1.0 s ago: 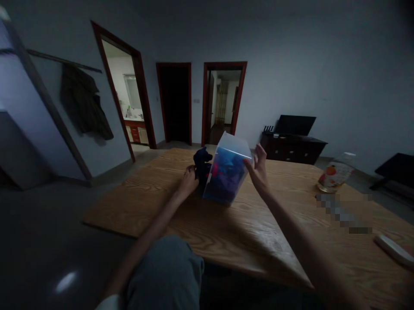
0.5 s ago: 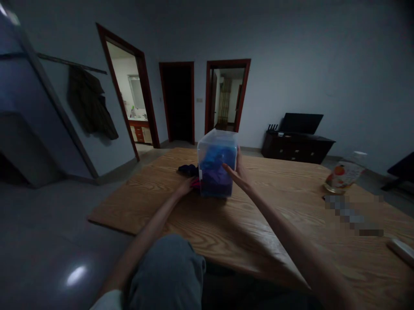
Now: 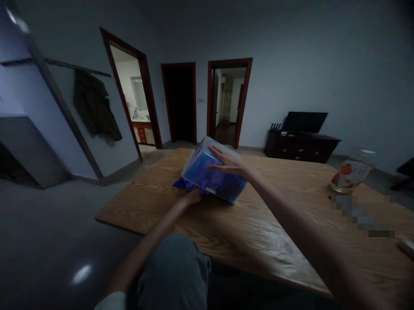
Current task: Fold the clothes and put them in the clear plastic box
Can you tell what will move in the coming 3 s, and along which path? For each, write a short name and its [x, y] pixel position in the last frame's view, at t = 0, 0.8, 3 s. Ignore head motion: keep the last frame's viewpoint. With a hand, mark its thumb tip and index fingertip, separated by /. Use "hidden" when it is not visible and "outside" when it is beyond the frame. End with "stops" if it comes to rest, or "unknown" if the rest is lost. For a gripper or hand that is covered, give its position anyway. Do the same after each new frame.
clear plastic box: [217, 170] [279, 162] [271, 173]
bundle of blue and purple clothes: [210, 175] [215, 180] [208, 190]
left hand: [211, 191]/[212, 188] [194, 182]/[197, 182] [206, 177]/[203, 163]
right hand: [209, 168]/[208, 146] [309, 152]/[288, 153] [268, 180]/[268, 178]

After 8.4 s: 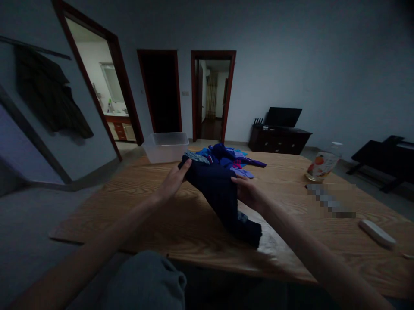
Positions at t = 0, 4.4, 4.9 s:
navy T-shirt with patterned sleeves: [220, 191] [102, 127] [213, 199]

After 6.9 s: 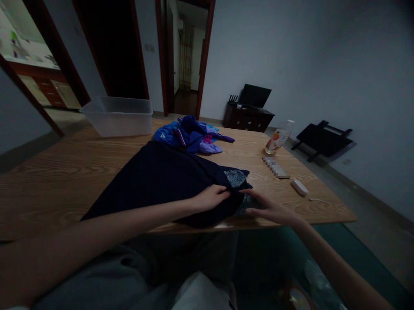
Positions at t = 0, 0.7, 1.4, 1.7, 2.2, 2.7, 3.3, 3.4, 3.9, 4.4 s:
navy T-shirt with patterned sleeves: [169, 183] [174, 179] [183, 186] [183, 186] [179, 187] [181, 185] [179, 182] [179, 183] [168, 180] [157, 183]
left hand: [232, 193]/[232, 198] [205, 197]/[204, 199] [148, 155]/[140, 153] [137, 159]/[136, 156] [128, 176]/[123, 166] [143, 178]/[149, 170] [254, 207]/[252, 205] [255, 204]/[253, 203] [174, 176]/[174, 178] [116, 190]/[116, 191]
right hand: [245, 206]/[237, 193] [246, 196]/[244, 193] [243, 175]/[239, 168] [236, 172]/[235, 171] [238, 172]/[238, 172] [245, 174]/[245, 167] [246, 166]/[245, 163] [245, 161]/[244, 159] [173, 131]/[178, 138] [133, 146]/[142, 148]

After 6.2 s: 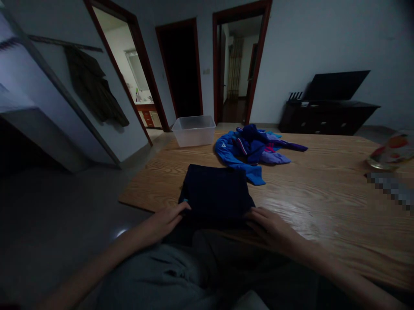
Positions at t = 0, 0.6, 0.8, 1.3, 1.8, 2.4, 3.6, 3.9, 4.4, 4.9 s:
navy T-shirt with patterned sleeves: [215, 195] [214, 179] [215, 181] [217, 181] [216, 182] [213, 192] [210, 178] stops
left hand: [181, 215]/[191, 212] [192, 163]/[194, 158] [196, 167]/[199, 159] [214, 182]/[212, 171] [220, 188]/[224, 177] [193, 201]/[206, 194] [198, 169]/[200, 171] [200, 168]/[201, 165] [216, 187]/[208, 172] [207, 191]/[205, 183]
right hand: [250, 222]/[241, 221] [234, 167]/[233, 164] [234, 169]/[232, 166] [225, 193]/[222, 176] [244, 183]/[232, 174] [238, 219]/[228, 217] [218, 167]/[218, 169] [220, 172]/[221, 170] [214, 184]/[210, 170] [223, 185]/[213, 177]

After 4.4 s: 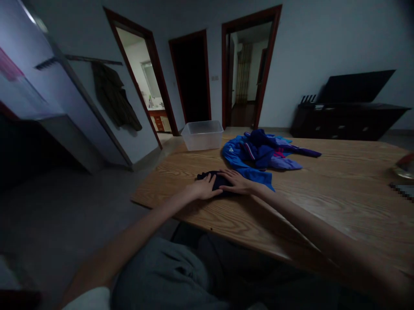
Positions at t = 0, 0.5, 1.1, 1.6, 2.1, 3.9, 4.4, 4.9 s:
clear plastic box: [202, 135] [202, 135] [202, 135] [202, 135] [202, 135] hidden [198, 147] [198, 147]
navy T-shirt with patterned sleeves: [218, 182] [217, 184] [216, 177] [216, 180] [219, 196] [195, 152] [198, 145] [198, 145]
left hand: [223, 192]/[215, 177] [214, 195]/[212, 187] [213, 176]/[214, 172] [220, 181]/[220, 178] [214, 190]/[217, 185] [204, 153]/[201, 149] [217, 134]/[211, 136] [224, 151]/[229, 148]
right hand: [220, 189]/[217, 174] [229, 189]/[220, 181] [225, 176]/[224, 175] [228, 187]/[217, 177] [225, 189]/[221, 183] unknown

